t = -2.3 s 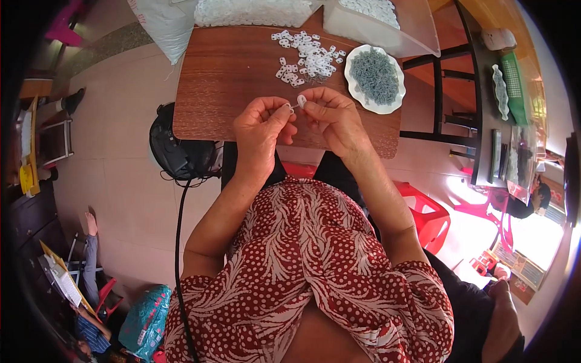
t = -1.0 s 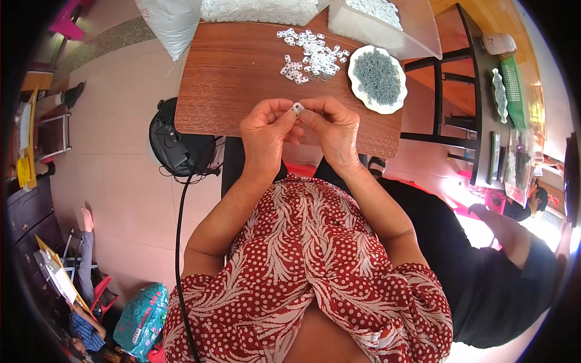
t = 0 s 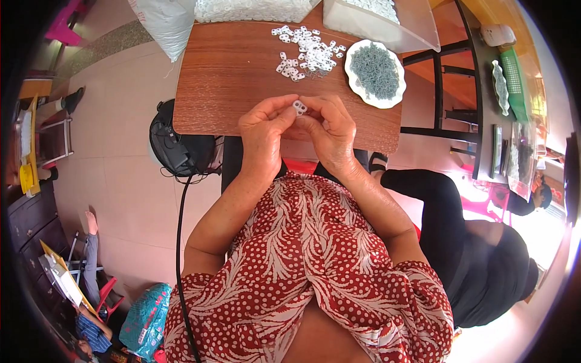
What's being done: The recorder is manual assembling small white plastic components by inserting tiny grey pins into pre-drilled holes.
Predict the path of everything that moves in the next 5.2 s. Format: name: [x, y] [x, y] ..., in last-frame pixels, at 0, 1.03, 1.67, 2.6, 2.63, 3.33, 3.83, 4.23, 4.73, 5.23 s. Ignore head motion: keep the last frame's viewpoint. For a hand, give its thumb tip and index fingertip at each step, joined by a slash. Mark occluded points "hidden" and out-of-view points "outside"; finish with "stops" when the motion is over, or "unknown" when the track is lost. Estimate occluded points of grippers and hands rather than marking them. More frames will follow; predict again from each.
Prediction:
white oval plastic shell with two holes: [300, 107] [301, 110] [300, 108] [298, 111] [299, 111] [299, 106] [378, 24] hidden hidden hidden
small white plastic insert: hidden hidden hidden hidden hidden hidden hidden hidden [278, 58] [298, 96]
left hand: [290, 107]/[294, 97] [294, 112]/[297, 101] [295, 114]/[297, 102] [294, 114]/[296, 100] [294, 114]/[296, 101] [294, 107]/[297, 100] [255, 64]/[254, 57] [272, 37]/[273, 30] [273, 57]/[271, 55] [296, 94]/[296, 91]
right hand: [300, 119]/[304, 103] [304, 119]/[307, 104] [303, 118]/[307, 101] [300, 117]/[306, 102] [301, 118]/[306, 103] [303, 109]/[306, 101] [380, 24]/[383, 23] [383, 5]/outside [321, 78]/[321, 72] [302, 100]/[301, 98]

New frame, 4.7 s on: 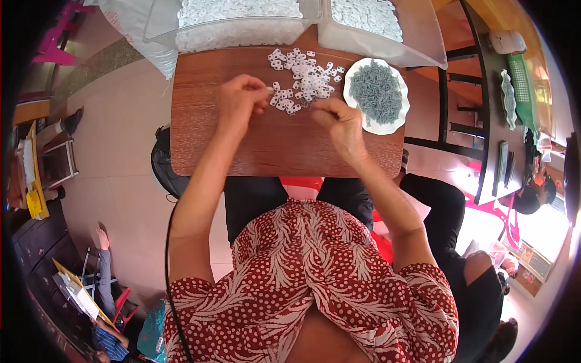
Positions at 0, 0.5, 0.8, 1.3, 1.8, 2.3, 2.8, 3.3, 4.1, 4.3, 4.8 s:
small white plastic insert: [271, 90] [293, 136] [278, 143] [276, 141] [277, 139] [287, 144] [288, 145] [287, 148] [284, 146] stops
left hand: [264, 90]/[262, 86] [291, 137]/[291, 132] [280, 146]/[281, 141] [275, 143]/[277, 139] [276, 139]/[278, 137] [288, 144]/[289, 141] [289, 145]/[291, 144] [287, 148]/[290, 148] [283, 149]/[286, 146] stops
right hand: [317, 112]/[317, 105] [298, 140]/[297, 137] [309, 129]/[308, 124] [313, 114]/[316, 110] [309, 112]/[312, 113] [301, 147]/[299, 140] [298, 145]/[299, 140] [296, 148]/[298, 141] [294, 152]/[294, 144] [295, 153]/[293, 146] [291, 147]/[291, 146]

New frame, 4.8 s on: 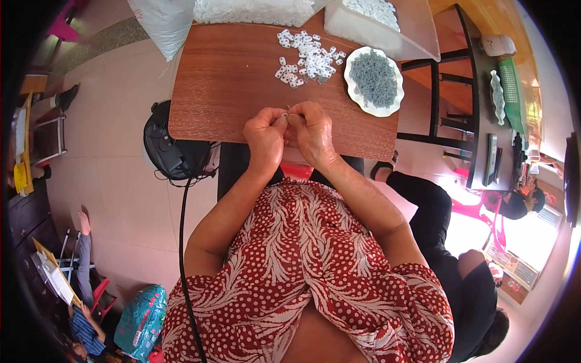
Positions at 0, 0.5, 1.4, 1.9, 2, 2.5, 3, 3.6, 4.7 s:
small white plastic insert: [285, 115] [270, 98] [265, 100] [268, 97] [266, 100] [262, 96] [281, 98] [293, 113] [291, 118]
white oval plastic shell with two holes: hidden hidden hidden hidden hidden [292, 54] [294, 95] [307, 110] [300, 111]
left hand: [285, 115]/[289, 114] [268, 99]/[272, 98] [263, 98]/[266, 98] [265, 97]/[268, 97] [264, 98]/[267, 98] [259, 95]/[262, 96] [278, 95]/[281, 96] [291, 112]/[294, 111] [288, 118]/[292, 117]
right hand: [294, 115]/[294, 114] [312, 80]/[311, 73] [305, 49]/[306, 46] [306, 63]/[308, 61] [305, 58]/[309, 56] [296, 54]/[297, 49] [301, 91]/[296, 90] [309, 111]/[305, 103] [305, 114]/[304, 105]

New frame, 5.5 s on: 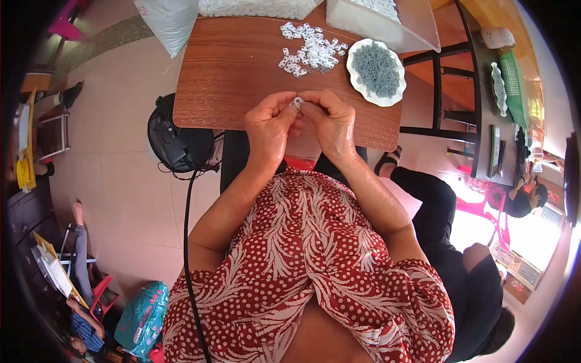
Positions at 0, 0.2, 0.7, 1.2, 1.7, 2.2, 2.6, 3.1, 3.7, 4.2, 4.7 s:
left hand: [294, 105]/[295, 96] [295, 104]/[297, 95] [294, 103]/[297, 94] [295, 103]/[298, 94] [294, 105]/[295, 94] [291, 105]/[294, 99] [287, 101]/[291, 96] [288, 108]/[290, 99] [287, 103]/[291, 99] [287, 94]/[292, 88] [291, 94]/[293, 90]
right hand: [305, 106]/[302, 98] [306, 108]/[303, 98] [303, 112]/[304, 95] [304, 113]/[304, 97] [301, 115]/[303, 98] [300, 115]/[303, 97] [296, 118]/[301, 99] [298, 114]/[301, 98] [298, 111]/[300, 98] [296, 102]/[305, 85] [298, 102]/[308, 86]

